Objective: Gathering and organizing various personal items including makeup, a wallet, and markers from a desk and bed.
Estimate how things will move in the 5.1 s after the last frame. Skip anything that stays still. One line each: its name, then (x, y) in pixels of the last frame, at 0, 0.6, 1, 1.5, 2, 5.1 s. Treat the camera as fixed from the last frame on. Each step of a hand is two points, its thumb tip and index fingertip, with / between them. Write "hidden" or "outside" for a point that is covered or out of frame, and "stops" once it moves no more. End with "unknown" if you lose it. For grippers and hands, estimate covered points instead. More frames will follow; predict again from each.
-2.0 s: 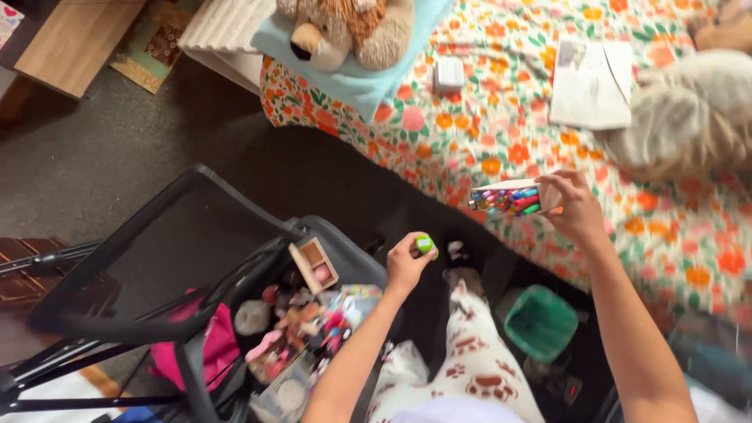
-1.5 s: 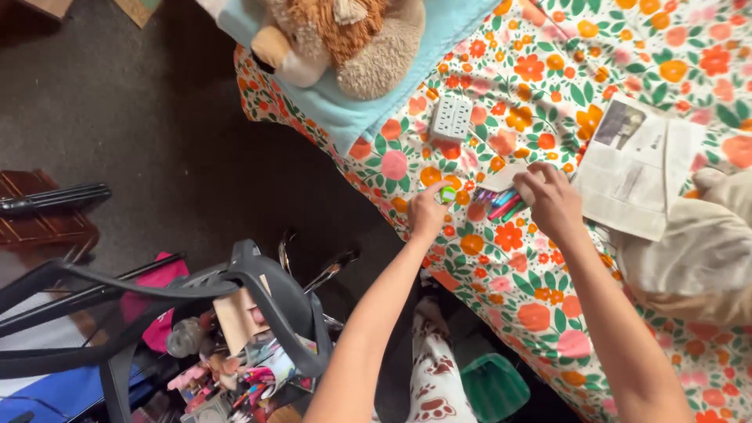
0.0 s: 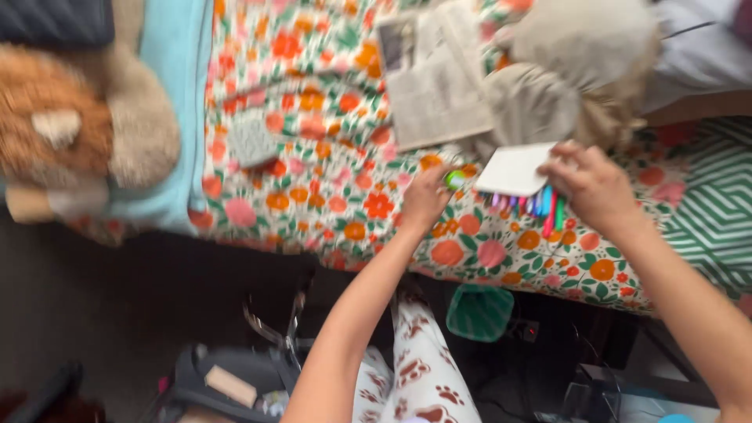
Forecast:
white holder of colored markers: (519, 179) (678, 174) (674, 124) (684, 132) stops
small green-capped bottle: (455, 180) (519, 180) (597, 183) (625, 176) (601, 169) hidden
left hand: (444, 193)/(456, 167) (506, 193)/(525, 169) (585, 194)/(598, 171) (612, 184)/(628, 167) (597, 178)/(601, 162) outside
right hand: (548, 177)/(543, 169) (720, 195)/(726, 161) (692, 143)/(701, 109) (734, 190)/outside (586, 166)/(605, 160) outside

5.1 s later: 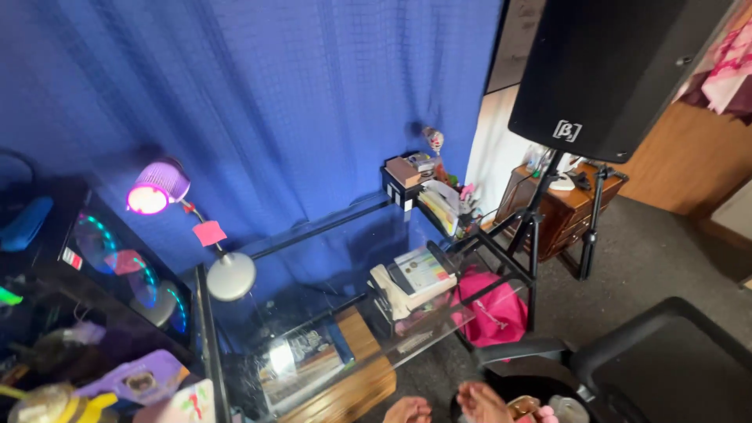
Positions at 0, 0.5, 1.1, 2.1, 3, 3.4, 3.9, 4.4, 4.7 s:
desk organizer with papers and pens: (450, 206) (450, 206) (442, 219) (458, 278) (510, 420) outside outside outside outside
left hand: (425, 400)/(430, 394) (405, 304)/(413, 308) (425, 229)/(423, 231) (435, 248)/(426, 250) (496, 364)/(490, 365) outside outside outside outside
right hand: (469, 386)/(462, 381) (457, 280)/(459, 275) (446, 214)/(480, 195) (462, 268)/(491, 258) outside outside outside outside outside

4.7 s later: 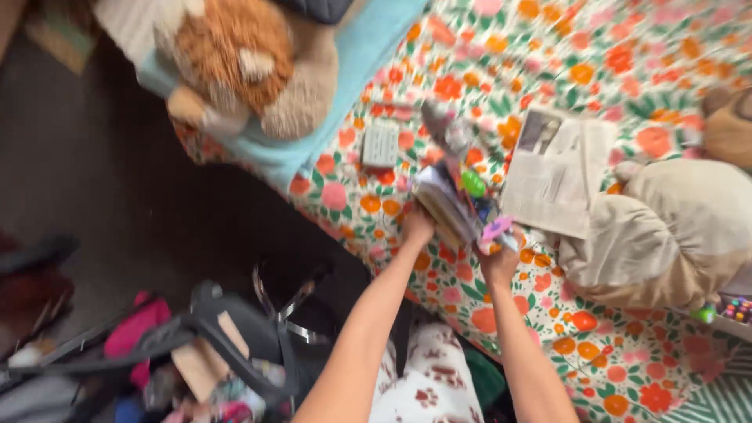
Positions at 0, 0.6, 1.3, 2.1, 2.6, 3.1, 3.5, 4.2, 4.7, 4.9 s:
left hand: (431, 212)/(423, 200) (437, 223)/(428, 222) outside outside outside outside outside outside outside outside
right hand: (473, 246)/(504, 229) (477, 256)/(513, 223) outside outside outside outside outside outside outside outside

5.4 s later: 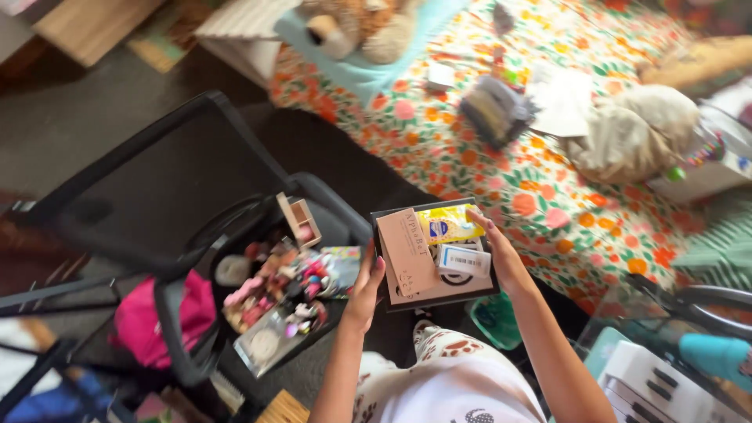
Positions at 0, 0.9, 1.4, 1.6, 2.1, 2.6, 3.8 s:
black striped box with small packages on top: (435, 254) (563, 168) (578, 160) (573, 164) (569, 172) (582, 164) hidden
left hand: (380, 254)/(368, 238) (544, 104)/(541, 128) (542, 123)/(540, 141) (544, 129)/(538, 147) (547, 140)/(529, 155) (531, 135)/(523, 156) (356, 298)/(362, 286)
right hand: (489, 222)/(469, 209) (617, 188)/(606, 180) (634, 167)/(615, 166) (623, 171)/(604, 170) (612, 181)/(596, 182) (641, 158)/(629, 157) (378, 268)/(375, 273)

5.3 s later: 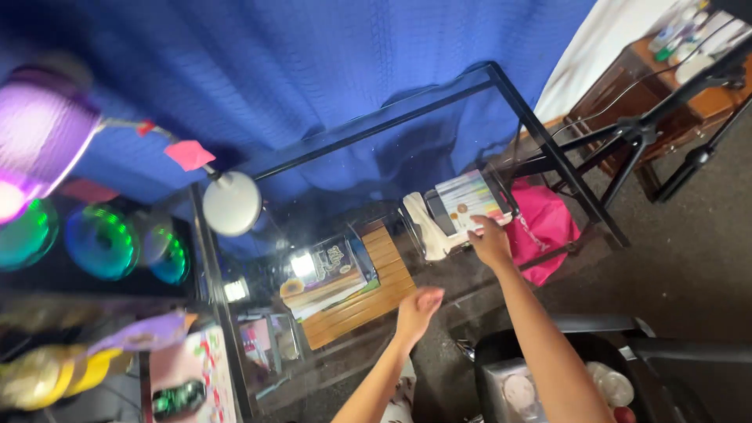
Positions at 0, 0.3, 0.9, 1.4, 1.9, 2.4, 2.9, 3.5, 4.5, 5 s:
gold coin: (462, 209) (462, 209) (476, 226) (466, 263) (473, 258) (480, 253) (557, 386) outside outside outside
gold coin: (455, 216) (455, 216) (455, 216) (455, 216) (459, 221) (466, 223) hidden hidden hidden outside
left hand: (445, 294)/(441, 292) (450, 226)/(446, 216) (456, 224)/(453, 216) (444, 214)/(443, 211) (463, 230)/(459, 218) (471, 226)/(467, 219) (487, 259)/(483, 256) outside outside outside
right hand: (468, 232)/(471, 217) (462, 216)/(463, 203) (474, 225)/(478, 220) (468, 257)/(464, 253) (472, 253)/(470, 247) (482, 250)/(483, 247) (506, 273)/(499, 279) outside unknown

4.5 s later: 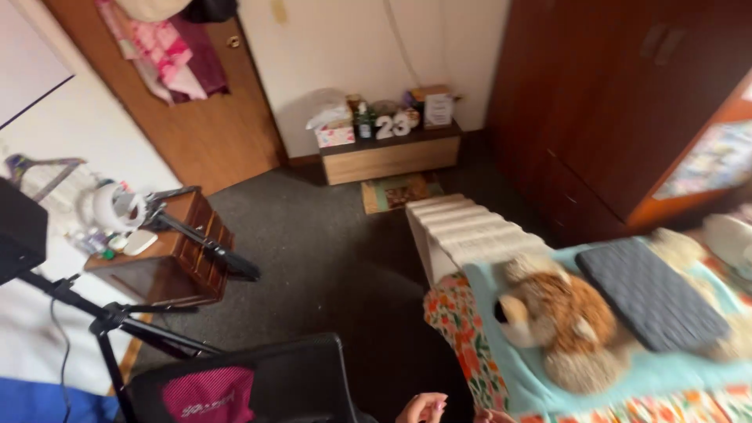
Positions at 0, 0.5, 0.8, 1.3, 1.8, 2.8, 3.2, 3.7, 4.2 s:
gold coin: (365, 382) (392, 303) (370, 258) (349, 210) (356, 136) hidden hidden (417, 119) hidden
gold coin: hidden (386, 302) (365, 260) (343, 211) (351, 131) (388, 98) (396, 91) (397, 101) (396, 94)
black mesh office chair: (253, 394) (253, 394) outside (239, 371) hidden hidden hidden hidden hidden
left hand: (441, 402)/(446, 399) (381, 383)/(372, 372) (374, 395)/(359, 390) (354, 332)/(352, 337) (351, 132)/(351, 125) (388, 85)/(390, 89) (397, 91)/(398, 95) (398, 101)/(399, 105) (397, 94)/(398, 98)

